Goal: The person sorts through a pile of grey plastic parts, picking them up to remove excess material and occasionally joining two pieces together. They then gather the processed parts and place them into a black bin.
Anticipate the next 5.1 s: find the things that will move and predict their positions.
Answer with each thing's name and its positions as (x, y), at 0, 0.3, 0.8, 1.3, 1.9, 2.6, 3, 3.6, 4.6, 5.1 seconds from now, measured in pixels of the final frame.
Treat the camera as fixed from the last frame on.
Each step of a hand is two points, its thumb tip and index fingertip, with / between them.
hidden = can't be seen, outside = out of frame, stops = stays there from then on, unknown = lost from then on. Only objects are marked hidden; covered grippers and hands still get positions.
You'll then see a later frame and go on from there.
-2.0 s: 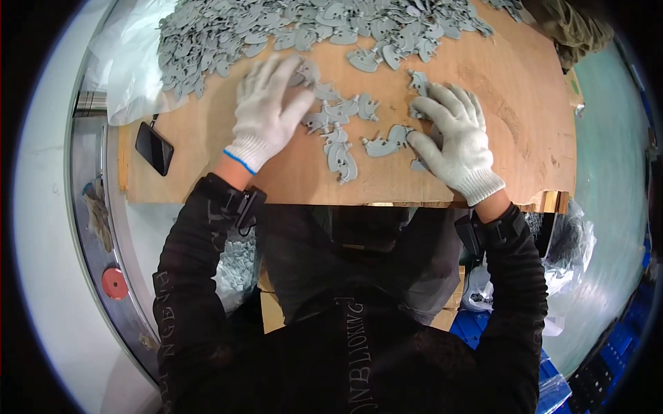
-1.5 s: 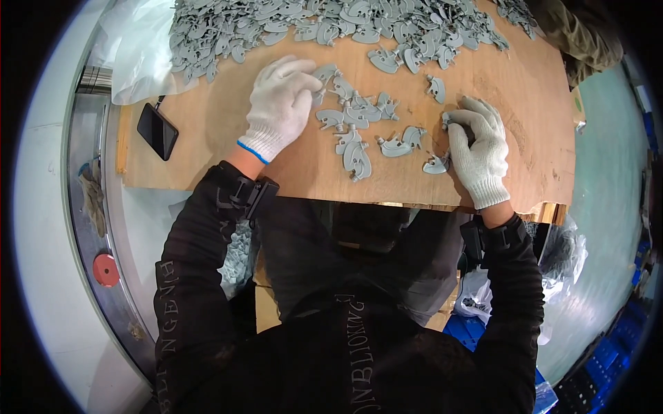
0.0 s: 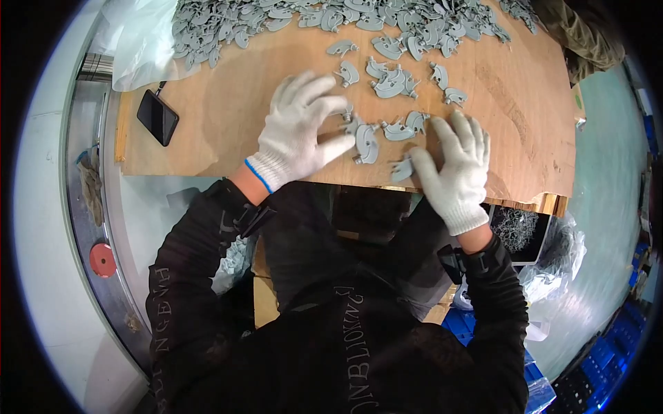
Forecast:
bunch of grey plastic parts: (387, 109) (394, 108) (394, 119) (397, 121) (390, 120) (382, 149) (378, 189) hidden hidden hidden
bunch of grey plastic parts: hidden hidden hidden hidden hidden hidden hidden hidden (374, 70) (381, 85)
left hand: (345, 135)/(341, 105) (360, 136)/(350, 99) (385, 126)/(387, 92) (362, 84)/(371, 59) (325, 79)/(343, 63) (350, 122)/(371, 110) (363, 174)/(372, 173) (290, 71)/(287, 54) (349, 49)/(346, 17) (352, 59)/(366, 42)
right hand: (432, 148)/(442, 120) (442, 147)/(454, 119) (433, 124)/(430, 98) (428, 136)/(436, 110) (467, 155)/(452, 122) (417, 144)/(397, 109) (409, 197)/(390, 169) (456, 151)/(458, 123) (409, 76)/(422, 42) (415, 96)/(422, 69)

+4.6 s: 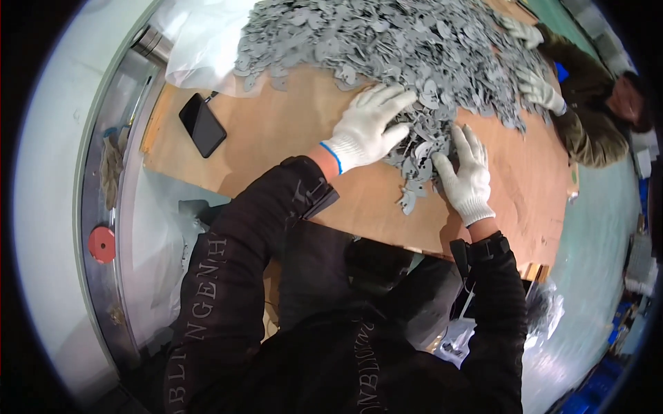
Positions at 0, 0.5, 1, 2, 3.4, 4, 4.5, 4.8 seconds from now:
bunch of grey plastic parts: (420, 150) (423, 164) (412, 161) (425, 175) (425, 175) (414, 164) (417, 170) (423, 174)
handful of grey plastic scraps: hidden hidden (371, 116) (444, 147) (403, 227) (340, 151) (306, 135) (309, 133)
left hand: (401, 124)/(405, 93) (400, 132)/(414, 120) (374, 87)/(380, 99) (402, 124)/(397, 117) (404, 230)/(415, 227) (354, 128)/(354, 140) (312, 107)/(318, 117) (316, 109)/(321, 116)
right hand: (440, 156)/(457, 128) (444, 175)/(453, 154) (446, 152)/(452, 144) (451, 156)/(440, 147) (403, 248)/(402, 236) (405, 185)/(412, 163) (449, 181)/(462, 151) (460, 199)/(470, 178)

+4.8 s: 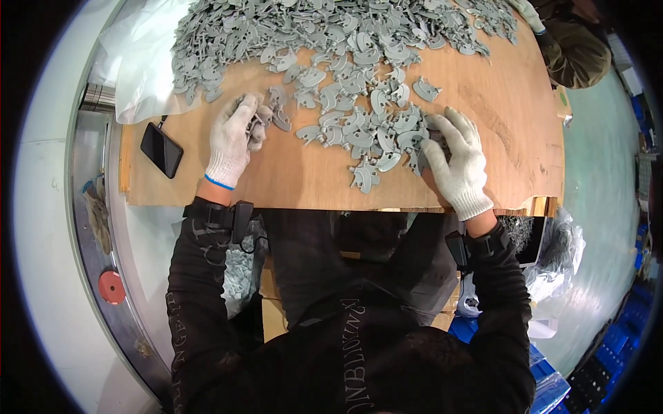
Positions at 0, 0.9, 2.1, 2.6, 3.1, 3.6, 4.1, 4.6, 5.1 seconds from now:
bunch of grey plastic parts: (371, 126) (568, 315) (568, 315) (568, 315) (568, 315) (568, 315) (568, 315) (445, 171) (410, 117)
handful of grey plastic scraps: (253, 122) (367, 186) (478, 312) (485, 302) hidden hidden hidden hidden hidden
left hand: (251, 97)/(260, 102) (369, 169)/(377, 150) (479, 310)/(501, 294) (441, 273)/(451, 261) unknown
right hand: (432, 144)/(438, 118) (402, 208)/(379, 179) (496, 305)/(486, 302) (499, 290)/(492, 292) (544, 267)/(548, 263) (524, 268)/(524, 262) (491, 234)/(498, 223) (419, 165)/(431, 136) (438, 110)/(451, 87)

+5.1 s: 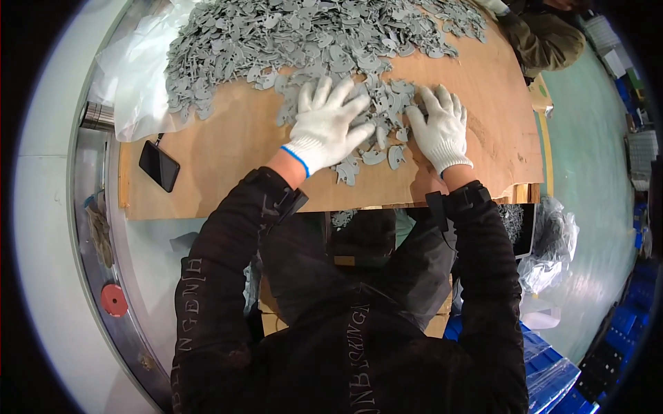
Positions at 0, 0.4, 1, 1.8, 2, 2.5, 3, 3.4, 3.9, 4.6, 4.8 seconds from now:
bunch of grey plastic parts: (375, 116) (384, 110) (382, 116) (434, 161) (435, 176) (436, 187) (405, 179) (388, 183) (386, 240) (385, 280) hidden
left hand: (365, 128)/(363, 97) (342, 120)/(340, 90) unknown
right hand: (414, 112)/(424, 90) (429, 138)/(434, 119) (400, 130)/(412, 101) (440, 162)/(442, 131) (442, 162)/(442, 131) (442, 159)/(448, 134) (417, 161)/(419, 130) (417, 147)/(410, 114) (400, 176)/(388, 144) (410, 207)/(394, 193) (427, 173)/(421, 154)

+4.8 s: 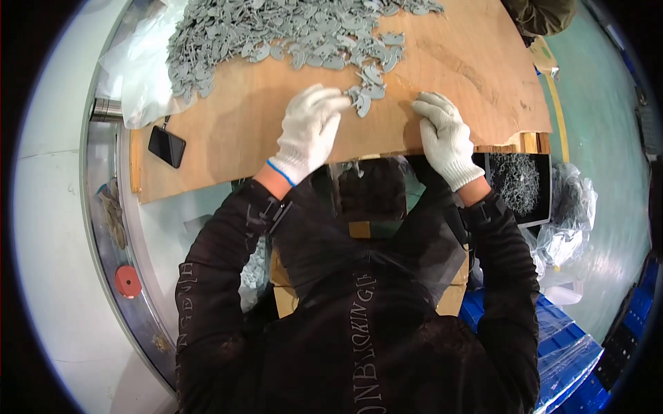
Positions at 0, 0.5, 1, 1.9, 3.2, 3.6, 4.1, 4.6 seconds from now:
bunch of grey plastic parts: hidden (374, 57) (371, 68) (341, 61) (326, 53) (340, 62) stops
handful of grey plastic scraps: hidden hidden hidden hidden hidden hidden (351, 45) (366, 56)
left hand: (338, 116)/(342, 102) (343, 58)/(334, 33) (221, 30)/(201, 28) (284, 63)/(283, 41) (308, 39)/(302, 25) (329, 45)/(321, 25) (327, 47)/(333, 30) (349, 51)/(357, 29)
right hand: (423, 122)/(414, 103) (402, 73)/(416, 46) (404, 76)/(414, 52) (401, 76)/(413, 54) (331, 61)/(352, 28) (349, 46)/(356, 28) (369, 41)/(357, 29) (375, 36)/(361, 36)

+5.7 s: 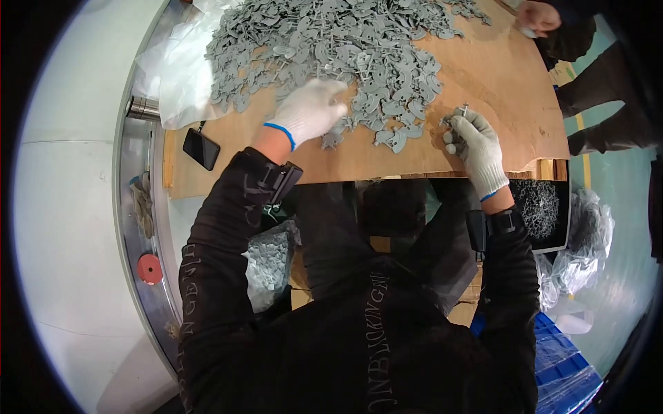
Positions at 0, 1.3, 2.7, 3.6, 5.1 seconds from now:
bunch of grey plastic parts: (381, 98) (388, 84) (396, 94) (388, 94) (411, 105)
handful of grey plastic scraps: (456, 120) (388, 128) (456, 129) (451, 129) hidden
left hand: (333, 101)/(339, 84) (368, 80)/(366, 71) (387, 73)/(372, 73) (375, 56)/(372, 57) (561, 216)/(565, 216)
right hand: (455, 118)/(451, 114) (394, 117)/(382, 113) (451, 124)/(455, 126) (446, 122)/(447, 125) (542, 239)/(543, 229)

